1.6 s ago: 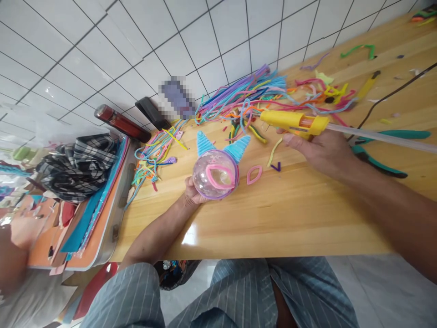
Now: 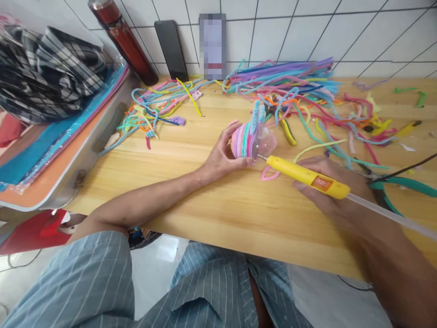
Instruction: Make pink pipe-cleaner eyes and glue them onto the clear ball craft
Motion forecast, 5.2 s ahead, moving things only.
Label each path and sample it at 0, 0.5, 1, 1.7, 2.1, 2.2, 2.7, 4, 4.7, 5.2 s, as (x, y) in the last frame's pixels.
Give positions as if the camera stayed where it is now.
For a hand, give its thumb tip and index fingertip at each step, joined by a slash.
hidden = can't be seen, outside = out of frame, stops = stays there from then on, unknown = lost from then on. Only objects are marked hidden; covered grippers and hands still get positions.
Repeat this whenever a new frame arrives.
pink pipe-cleaner eye loop: (270, 172) (270, 172) (270, 172) (270, 172) (270, 172) (270, 172) (270, 172) (270, 172) (272, 172) (276, 156)
yellow hot glue gun: (309, 178) (293, 175) (292, 175) (290, 176) (291, 176) (290, 176) (293, 175) hidden outside outside

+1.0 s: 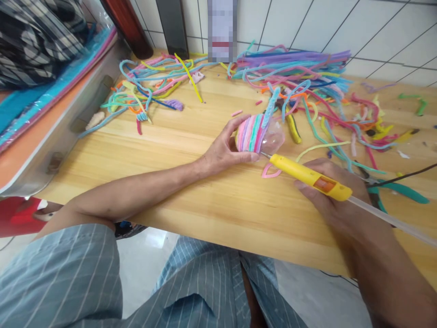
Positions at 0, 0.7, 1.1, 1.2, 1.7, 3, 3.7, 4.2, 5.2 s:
pink pipe-cleaner eye loop: (271, 171) (271, 171) (271, 171) (271, 171) (271, 171) (271, 171) (273, 169) (290, 153) (271, 144)
yellow hot glue gun: (313, 178) (309, 178) (309, 178) (309, 178) (314, 178) hidden outside stops

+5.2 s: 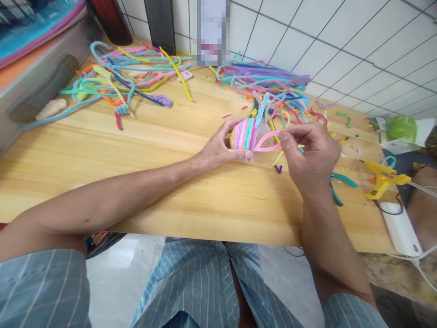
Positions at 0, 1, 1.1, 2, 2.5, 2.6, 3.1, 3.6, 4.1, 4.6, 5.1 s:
right hand: (280, 131)/(279, 136) (279, 135)/(278, 141) (278, 136)/(277, 141) (275, 138)/(276, 137) (257, 154)/(257, 141) (256, 154)/(258, 142) (257, 153)/(258, 142) (259, 155)/(257, 144) (259, 157)/(259, 141) (278, 147)/(276, 143) (279, 147)/(273, 142)

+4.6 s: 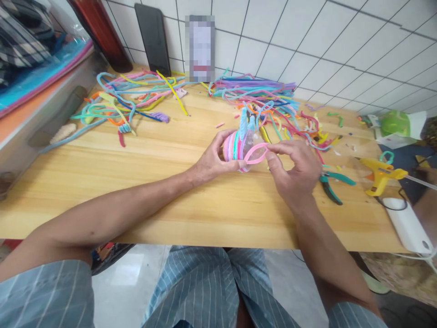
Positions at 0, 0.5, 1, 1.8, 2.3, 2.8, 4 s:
pink pipe-cleaner eye loop: (256, 154) (256, 156) (255, 155) (241, 152) (241, 154) (252, 155) (250, 155)
left hand: (247, 168)/(240, 133) (247, 172)/(238, 133) (243, 168)/(237, 134) (241, 162)/(239, 141) (241, 162)/(236, 139) (241, 163)/(237, 141) (236, 162)/(234, 141)
right hand: (267, 152)/(264, 148) (267, 152)/(261, 148) (273, 153)/(270, 142) (294, 142)/(283, 139) (280, 155)/(276, 141) (267, 159)/(258, 147) (257, 163)/(259, 146)

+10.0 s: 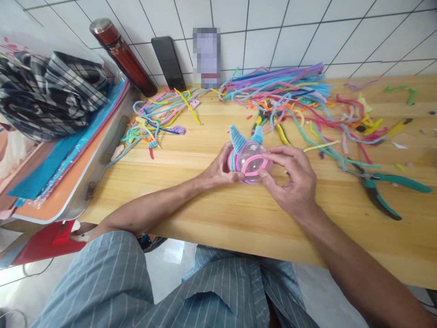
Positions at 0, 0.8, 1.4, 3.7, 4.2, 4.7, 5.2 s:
clear ball craft with pipe-cleaner stripes and blue ears: (250, 162) (250, 162) (248, 156) hidden hidden (247, 151) (244, 150)
pink pipe-cleaner eye loop: (255, 165) (256, 164) (251, 149) hidden hidden (252, 146) (230, 131)
left hand: (243, 182)/(245, 145) (244, 182)/(245, 144) (240, 163)/(242, 141) unknown
right hand: (260, 169)/(258, 156) (259, 169)/(259, 155) (251, 172)/(272, 140) (247, 180)/(239, 166) (246, 180)/(239, 167) (247, 179)/(240, 169) (271, 168)/(265, 160)

